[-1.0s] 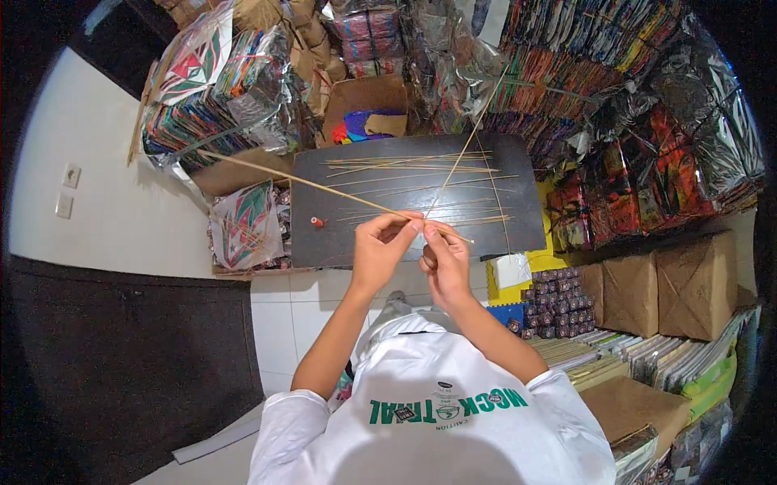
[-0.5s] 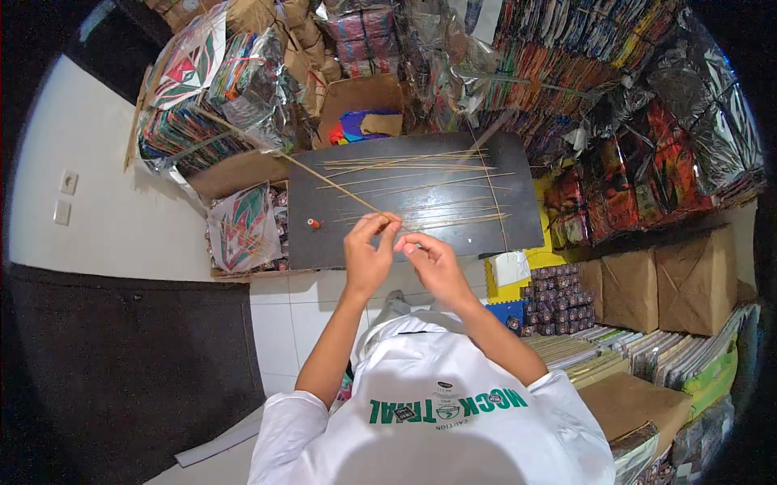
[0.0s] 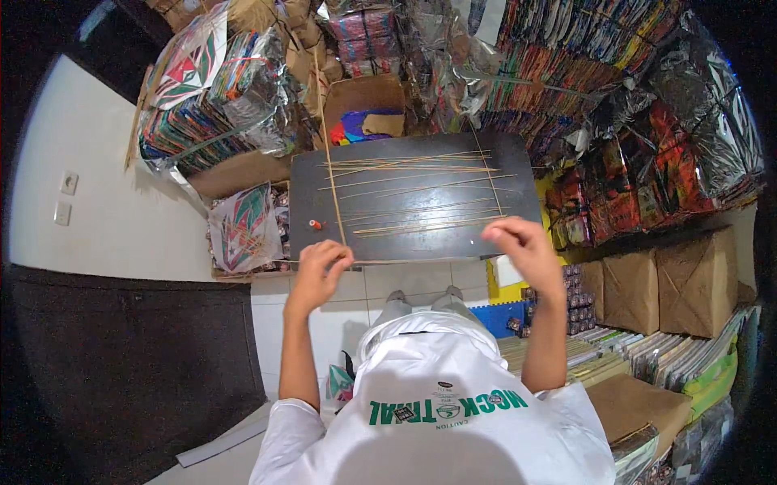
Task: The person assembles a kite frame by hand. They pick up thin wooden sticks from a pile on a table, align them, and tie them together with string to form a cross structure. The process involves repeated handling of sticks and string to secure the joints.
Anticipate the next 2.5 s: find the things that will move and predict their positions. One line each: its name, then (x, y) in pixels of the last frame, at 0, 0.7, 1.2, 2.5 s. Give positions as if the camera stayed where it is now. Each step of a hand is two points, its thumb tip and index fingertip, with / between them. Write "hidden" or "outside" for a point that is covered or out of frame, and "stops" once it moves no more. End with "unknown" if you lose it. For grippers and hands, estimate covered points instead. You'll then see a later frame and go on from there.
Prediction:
crossed wooden stick kite frame: (346, 255) (327, 220) (402, 225) (367, 230)
left hand: (349, 263)/(348, 261) (321, 222)/(327, 218) (397, 227)/(400, 224) (358, 234)/(363, 231)
right hand: (493, 235)/(486, 235) (521, 272)/(523, 260) (419, 267)/(407, 263) (466, 269)/(461, 248)

